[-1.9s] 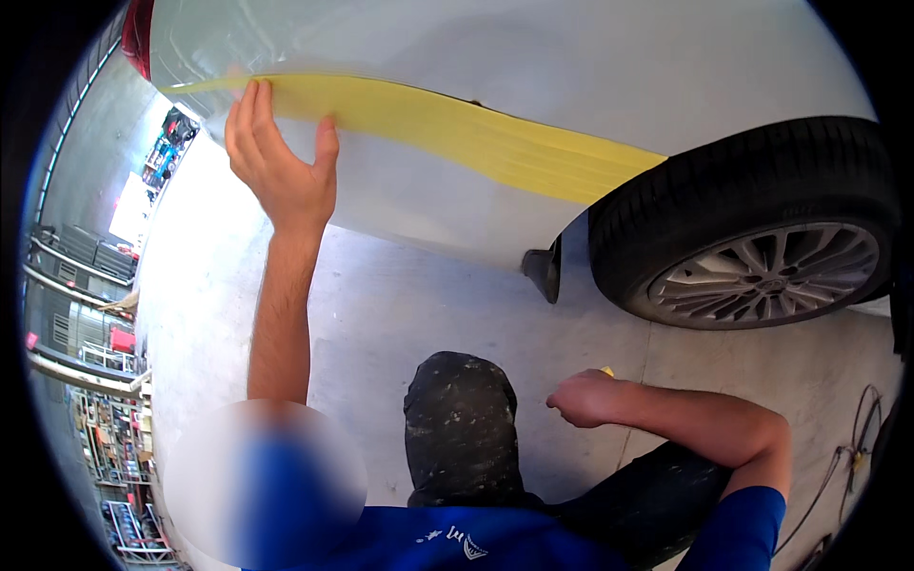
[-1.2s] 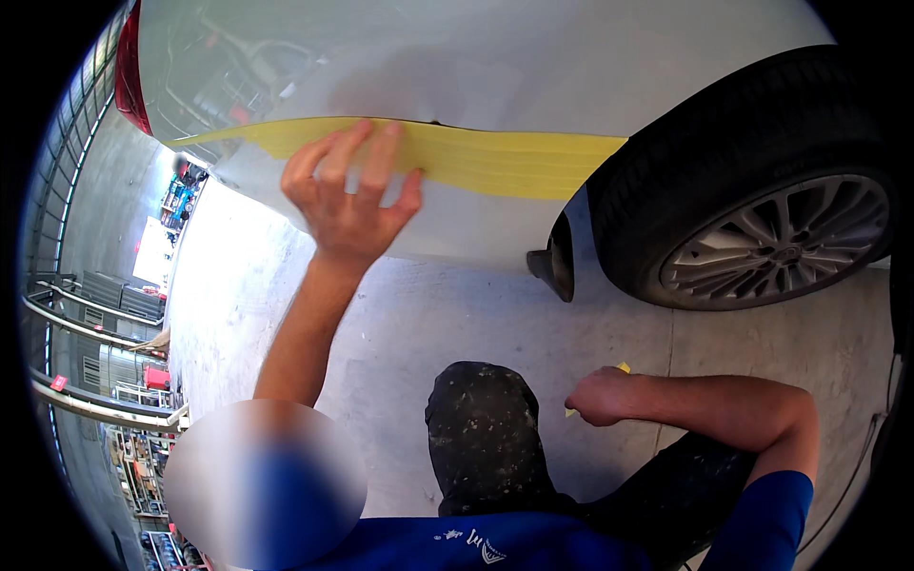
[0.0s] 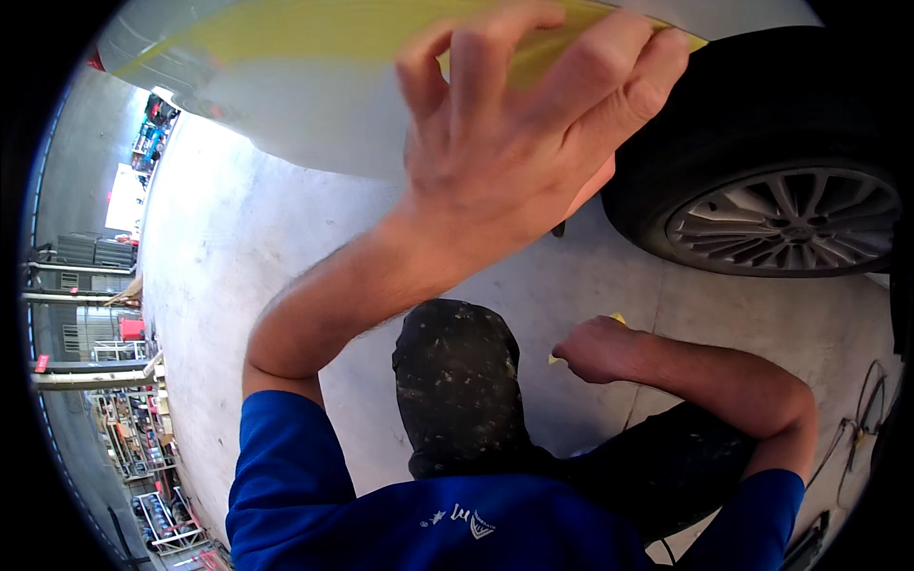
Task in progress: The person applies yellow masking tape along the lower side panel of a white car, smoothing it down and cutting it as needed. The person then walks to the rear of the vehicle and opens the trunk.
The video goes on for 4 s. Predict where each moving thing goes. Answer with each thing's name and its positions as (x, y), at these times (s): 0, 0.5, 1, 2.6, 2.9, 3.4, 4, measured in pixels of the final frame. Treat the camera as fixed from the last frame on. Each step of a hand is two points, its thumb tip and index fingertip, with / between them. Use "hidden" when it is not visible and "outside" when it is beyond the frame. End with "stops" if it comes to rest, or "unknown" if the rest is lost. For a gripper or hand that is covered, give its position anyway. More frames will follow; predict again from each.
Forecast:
yellow masking tape roll: (615, 320) (616, 320) (620, 318) (618, 316) (620, 315) (569, 345) (613, 314)
left hand: (583, 105)/(666, 63) (564, 73)/(590, 27) (512, 78)/(516, 14) (590, 136)/(547, 16) (636, 195)/(641, 104) (616, 321)/(609, 304) (598, 316)/(605, 298)

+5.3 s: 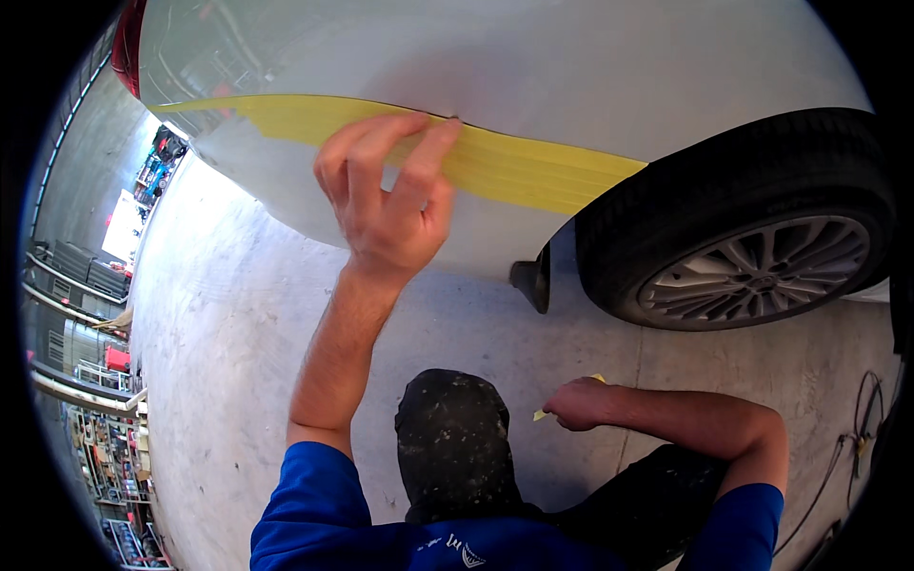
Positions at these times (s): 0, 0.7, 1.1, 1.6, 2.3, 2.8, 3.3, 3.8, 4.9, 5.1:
yellow masking tape roll: (596, 380) (614, 390) (709, 415) (715, 497) outside (186, 387) (373, 245) (210, 294) (205, 298) (205, 280)
left hand: (419, 162)/(451, 128) (416, 317)/(444, 297) (459, 443)/(484, 435) (394, 508)/(442, 515) (348, 565)/(356, 554) (241, 507)/(253, 507) (170, 323)/(180, 321) (168, 336)/(171, 342) (281, 13)/(294, 25) outside/(328, 9)
right hand: (567, 416)/(558, 416) (619, 414)/(596, 395) (702, 489)/(687, 472) (715, 563)/(695, 544) outside (169, 508)/(205, 331) (343, 266)/(401, 220) (198, 306)/(205, 310) (221, 277)/(225, 271) (203, 275)/(207, 270)

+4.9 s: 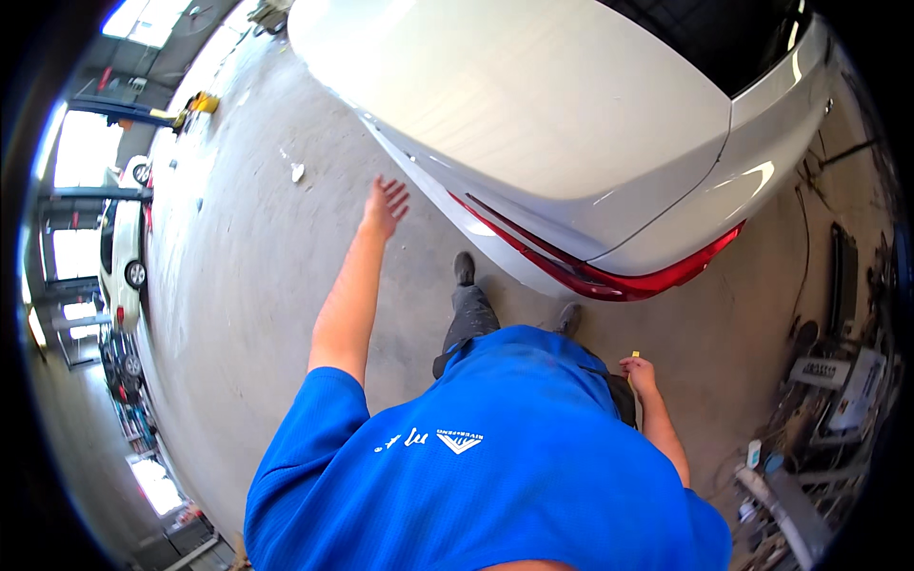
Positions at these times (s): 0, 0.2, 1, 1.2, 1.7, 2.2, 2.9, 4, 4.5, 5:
yellow masking tape roll: (636, 380) (610, 383) (510, 381) (503, 383) (516, 368) (513, 371) (526, 372) (547, 403) (497, 385) (475, 411)
white car trunk lid: (521, 107) (521, 107) (521, 107) (511, 103) (507, 96) (512, 96) (508, 66) hidden hidden hidden
left hand: (379, 176)/(397, 181) (355, 131)/(375, 140) (355, 73)/(381, 71) (354, 85)/(382, 80) (389, 139)/(411, 140) (396, 140)/(416, 135) (305, 121)/(318, 107) (416, 301)/(420, 290) (396, 260)/(401, 255) (395, 250)/(398, 249)
right hand: (628, 366)/(620, 364) (599, 387)/(590, 385) (499, 383)/(494, 374) (493, 385)/(488, 375) (503, 373)/(499, 363) (503, 374)/(498, 365) (521, 375)/(514, 368) (554, 395)/(549, 387) (490, 383)/(487, 390) (457, 414)/(452, 421)

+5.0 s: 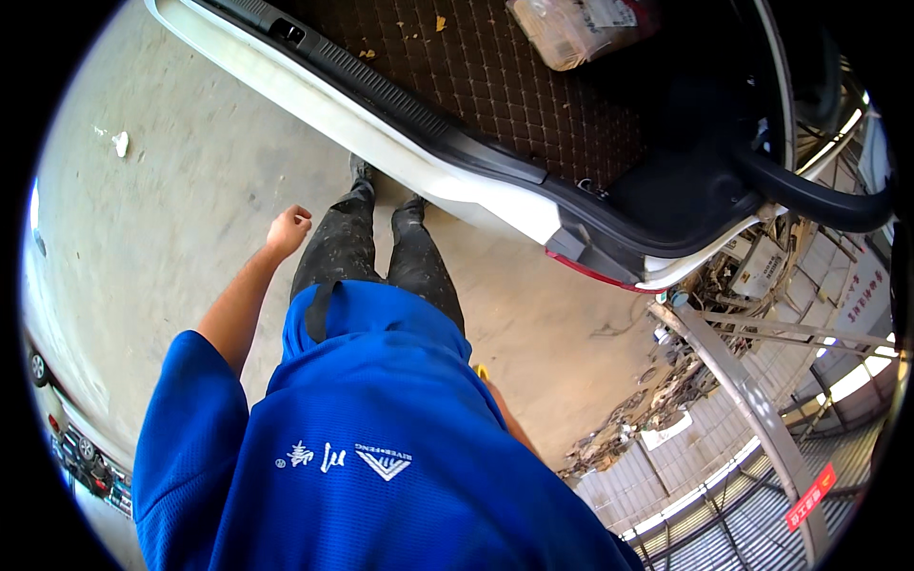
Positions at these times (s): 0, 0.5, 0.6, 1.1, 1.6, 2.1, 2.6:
yellow masking tape roll: (481, 373) (679, 306) (712, 284) (726, 276) hidden hidden hidden
left hand: (305, 224)/(305, 217) (287, 243)/(288, 238) (289, 243)/(290, 237) (414, 87)/(418, 74) (424, 89)/(427, 66) (414, 89)/(420, 66) (415, 86)/(419, 65)
right hand: (470, 385)/(462, 389) (688, 291)/(688, 283) (704, 274)/(705, 263) (721, 256)/(712, 244) (720, 265)/(713, 256) (709, 263)/(702, 259) (712, 270)/(706, 261)

